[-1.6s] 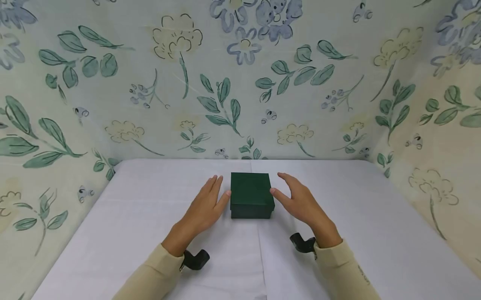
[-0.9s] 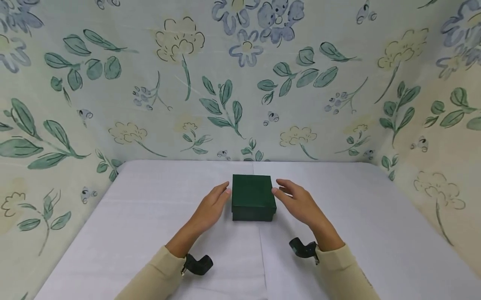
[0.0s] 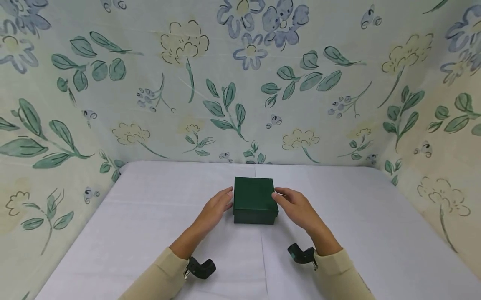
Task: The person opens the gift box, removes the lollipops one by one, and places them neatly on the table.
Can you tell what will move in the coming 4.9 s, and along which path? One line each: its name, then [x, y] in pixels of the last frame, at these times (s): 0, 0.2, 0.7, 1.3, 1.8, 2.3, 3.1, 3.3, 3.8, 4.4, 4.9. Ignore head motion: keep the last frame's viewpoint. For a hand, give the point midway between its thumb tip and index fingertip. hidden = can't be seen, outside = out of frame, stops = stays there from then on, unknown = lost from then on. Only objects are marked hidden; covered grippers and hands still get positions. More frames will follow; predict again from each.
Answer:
dark green box lid: [254, 194] [254, 194] [254, 194] [254, 192] [255, 189] [250, 185] [231, 177] [225, 176] [215, 179] [206, 181] [204, 182]
left hand: [235, 189] [236, 190] [238, 191] [238, 190] [237, 188] [232, 182] [211, 171] [205, 170] [193, 163] [186, 163] [185, 166]
right hand: [278, 191] [278, 191] [277, 190] [277, 188] [279, 185] [275, 179] [259, 169] [254, 166] [242, 164] [232, 164] [228, 165]

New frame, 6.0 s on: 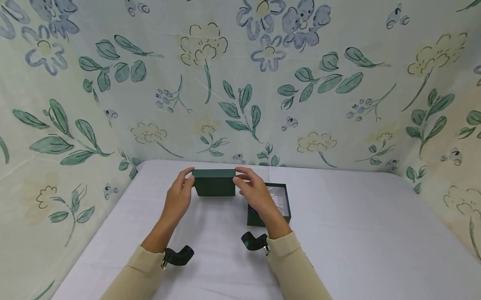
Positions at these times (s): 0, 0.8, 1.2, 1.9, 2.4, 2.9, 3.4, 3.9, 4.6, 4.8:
dark green box lid: [215, 182] [209, 182] [207, 184] [205, 186] [205, 189] stops
left hand: [195, 172] [191, 176] [189, 179] [184, 186] [183, 190] [182, 194] [180, 190] [187, 183] [208, 179] [221, 179]
right hand: [238, 173] [232, 178] [230, 181] [224, 189] [222, 195] [219, 201] [220, 200] [231, 187] [256, 177] [260, 178]

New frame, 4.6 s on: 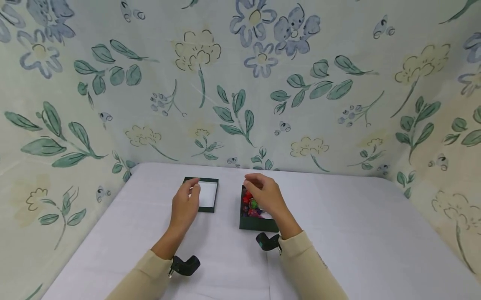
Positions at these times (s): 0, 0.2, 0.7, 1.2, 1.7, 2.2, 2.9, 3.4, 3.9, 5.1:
left hand: [201, 182] [213, 182] [238, 188] [246, 195] stops
right hand: [248, 180] [252, 181] [254, 185] [253, 189] [252, 192] [253, 193] [253, 192] [251, 194] [250, 194] [249, 190]

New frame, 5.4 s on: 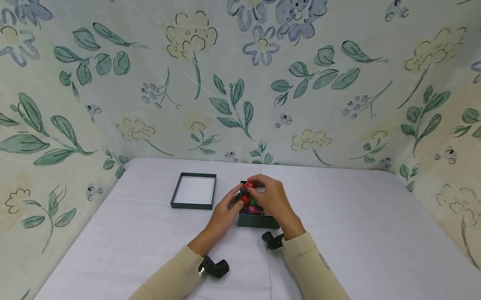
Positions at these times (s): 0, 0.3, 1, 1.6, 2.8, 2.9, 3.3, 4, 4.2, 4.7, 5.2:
red lollipop: [248, 185] [255, 182] [277, 185] [289, 190] [299, 204] [299, 204] stops
right hand: [252, 185] [257, 184] [280, 185] [291, 191] [301, 206] [301, 206] [302, 207] [305, 206] [305, 206] [305, 204] [303, 201]

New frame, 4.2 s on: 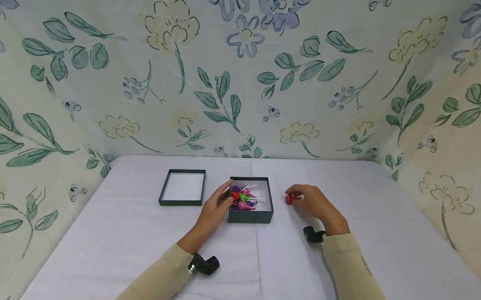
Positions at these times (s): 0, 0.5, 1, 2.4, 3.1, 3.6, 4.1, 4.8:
right hand: [293, 198] [294, 197] [291, 194] [264, 182] [246, 187] [238, 195] stops

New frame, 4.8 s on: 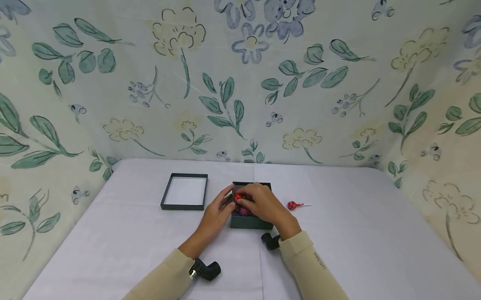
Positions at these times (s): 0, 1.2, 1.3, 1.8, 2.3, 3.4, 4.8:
red lollipop: [238, 197] [240, 191] [242, 189] [260, 180] [274, 180] [288, 185] [291, 194]
right hand: [240, 198] [243, 192] [244, 191] [263, 184] [276, 183] [291, 185] [293, 194]

